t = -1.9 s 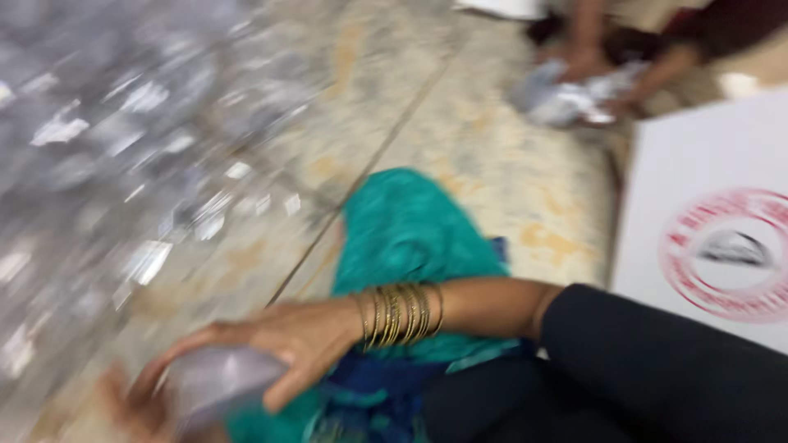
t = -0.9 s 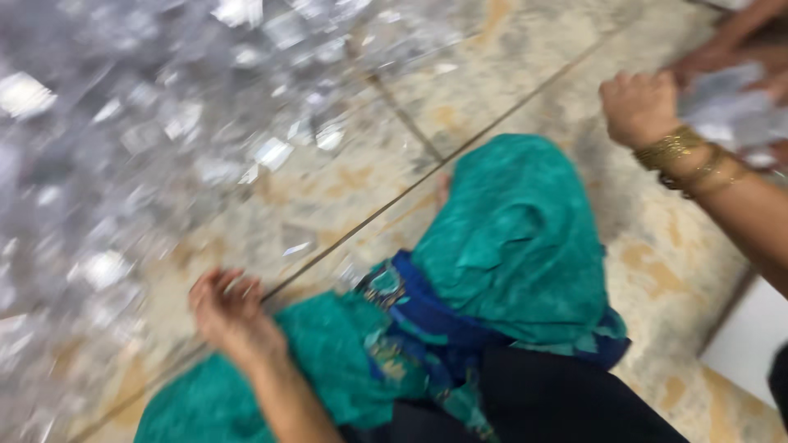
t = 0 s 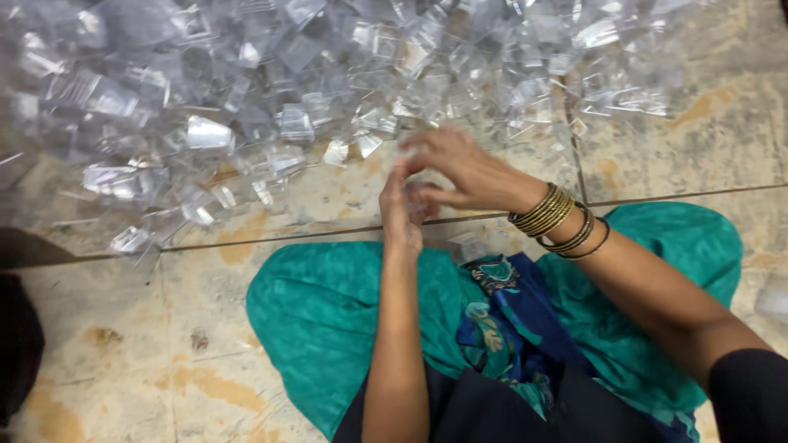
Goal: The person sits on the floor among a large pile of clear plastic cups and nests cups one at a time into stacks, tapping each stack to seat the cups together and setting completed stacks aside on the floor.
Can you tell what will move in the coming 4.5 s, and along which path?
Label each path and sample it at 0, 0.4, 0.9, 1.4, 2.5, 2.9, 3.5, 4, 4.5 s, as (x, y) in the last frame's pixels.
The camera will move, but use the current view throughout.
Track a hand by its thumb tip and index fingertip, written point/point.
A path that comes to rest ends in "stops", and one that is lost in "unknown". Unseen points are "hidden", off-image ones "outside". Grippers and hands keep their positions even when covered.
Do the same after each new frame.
stack of clear plastic cups: (419, 201) (415, 196) (404, 199) (409, 194) (400, 205) (398, 203) (395, 206) (396, 204) (410, 205)
left hand: (399, 165)/(420, 167) (430, 171)/(415, 176) (386, 179)/(395, 178) (398, 167)/(400, 171) (375, 172)/(401, 181) (368, 171)/(390, 175) (363, 174)/(390, 179) (365, 174)/(389, 179) (379, 168)/(410, 179)
right hand: (423, 195)/(411, 169) (255, 219)/(243, 217) (400, 164)/(399, 144) outside (444, 132)/(449, 123) (424, 180)/(417, 159) (434, 143)/(430, 132) (425, 158)/(410, 141) (428, 168)/(424, 162)

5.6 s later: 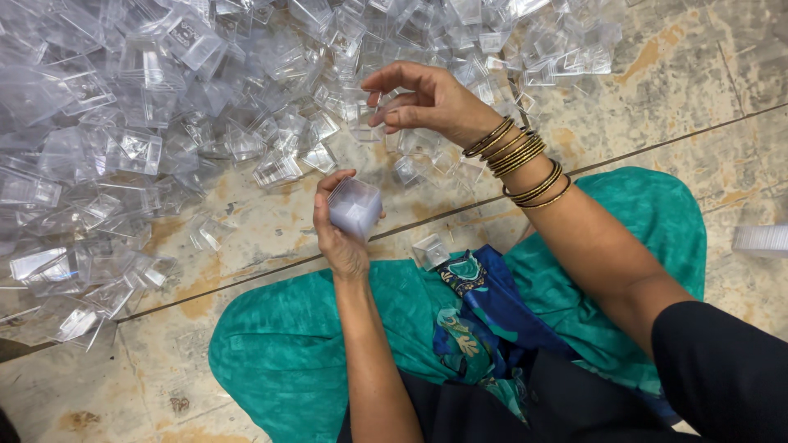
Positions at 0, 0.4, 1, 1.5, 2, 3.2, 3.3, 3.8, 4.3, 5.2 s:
stack of clear plastic cups: (355, 208) (364, 215) (381, 223) (308, 228) (319, 223) (333, 219) (334, 220) (328, 225) (376, 232) (360, 230)
clear plastic cup: (377, 117) (363, 195) hidden hidden hidden hidden hidden hidden hidden hidden
left hand: (315, 198)/(346, 176) (331, 186)/(351, 177) (347, 181)/(385, 188) (266, 226)/(269, 207) (268, 207)/(296, 191) (274, 210)/(312, 198) (280, 204)/(311, 201) (276, 212)/(299, 195) (345, 187)/(382, 197) (328, 188)/(361, 192)
right hand: (390, 123)/(367, 86) (378, 199)/(366, 178) (386, 175)/(373, 171) (304, 178)/(284, 167) (359, 150)/(338, 137) (411, 172)/(385, 139) (444, 234)/(419, 202) (439, 227)/(425, 198) (445, 137)/(451, 131) (401, 154)/(388, 134)

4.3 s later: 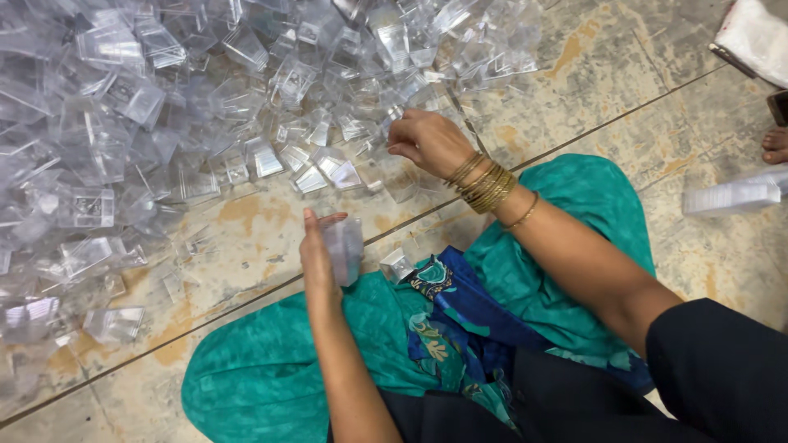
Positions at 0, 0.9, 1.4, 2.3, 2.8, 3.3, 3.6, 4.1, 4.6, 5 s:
stack of clear plastic cups: (342, 250) (328, 251) (353, 255) (339, 248) (334, 245) (317, 240) (328, 240) (363, 253) (357, 260) (329, 240)
clear plastic cup: hidden (357, 160) (357, 222) hidden hidden hidden hidden hidden hidden hidden
left hand: (303, 211)/(345, 215) (289, 215)/(325, 214) (334, 218)/(351, 221) (299, 211)/(336, 214) (285, 212)/(330, 211) (261, 227)/(296, 213) (275, 210)/(322, 200) (340, 210)/(367, 217) (341, 221)/(361, 236) (279, 218)/(338, 212)
right hand: (393, 150)/(398, 144) (356, 172)/(341, 155) (367, 217)/(314, 181) (345, 184)/(321, 159) (340, 214)/(335, 212) (245, 136)/(210, 124) (293, 173)/(268, 149) (369, 202)/(350, 149) (369, 247)/(339, 199) (435, 198)/(448, 115)

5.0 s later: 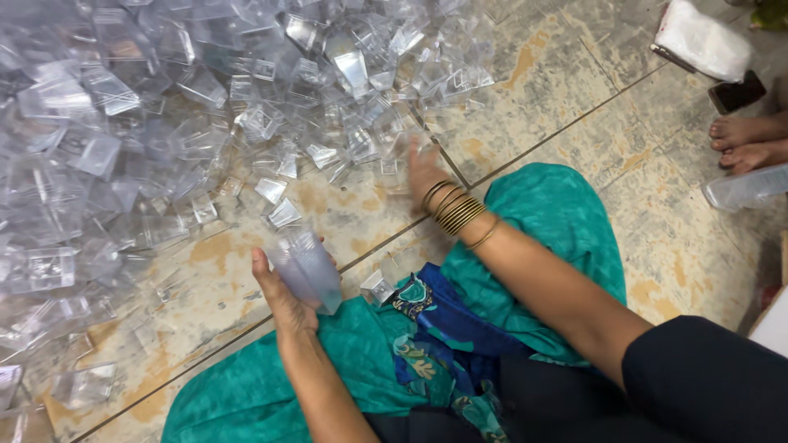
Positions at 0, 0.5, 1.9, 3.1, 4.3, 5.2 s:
stack of clear plastic cups: (307, 268) (297, 271) (364, 226) (359, 226) stops
left hand: (252, 253)/(313, 239) (243, 255)/(297, 235) (351, 248)/(359, 225) (354, 252)/(355, 228) (352, 251)/(358, 229) (348, 246)/(359, 229)
right hand: (410, 214)/(414, 131) (335, 194)/(330, 132) (364, 172)/(352, 180) (361, 183)/(346, 185) (360, 188)/(348, 193) (359, 191)/(349, 195)

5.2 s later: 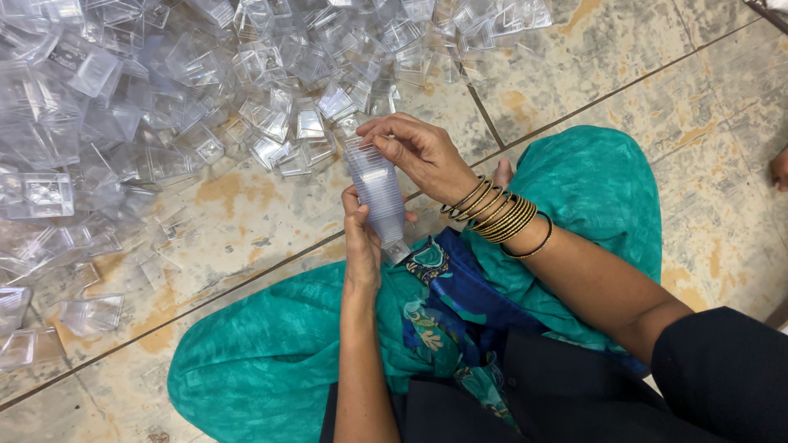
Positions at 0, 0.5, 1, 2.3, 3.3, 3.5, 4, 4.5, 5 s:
left hand: (362, 204)/(374, 186) (359, 201)/(374, 187) (361, 202)/(376, 191) (359, 201)/(376, 186) (353, 201)/(370, 175) (353, 200)/(368, 174) (354, 199)/(368, 173) (352, 198)/(363, 169) (346, 196)/(365, 171)
right hand: (379, 144)/(366, 147) (377, 147)/(367, 149) (379, 153)/(367, 155) (378, 158)/(365, 157) (374, 166)/(363, 162) (374, 167)/(363, 164) (373, 167)/(363, 165) (372, 172)/(363, 166) (371, 175)/(362, 167)

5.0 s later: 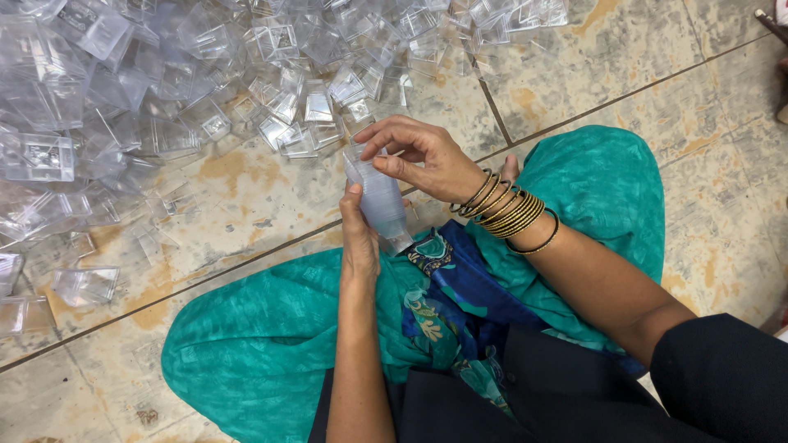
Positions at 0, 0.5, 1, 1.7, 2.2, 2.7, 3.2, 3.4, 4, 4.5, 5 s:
stack of clear plastic cups: (377, 192) (376, 193) (374, 194) (373, 198) (369, 204) (348, 188) (358, 171) (360, 168) (354, 182) (343, 207) (368, 217)
left hand: (351, 186)/(370, 163) (350, 186)/(374, 169) (348, 187)/(376, 176) (344, 189)/(373, 178) (327, 189)/(360, 173) (295, 211)/(309, 162) (327, 193)/(352, 169) (324, 197)/(355, 186) (279, 214)/(303, 191) (300, 184)/(322, 175) (337, 187)/(357, 168)
right hand: (378, 165)/(369, 157) (377, 169)/(368, 159) (376, 173)/(367, 163) (371, 178)/(363, 166) (368, 190)/(355, 164) (377, 208)/(359, 149) (397, 159)/(384, 106) (398, 151)/(388, 118) (384, 164)/(383, 159) (369, 212)/(381, 195) (380, 183)/(376, 172)

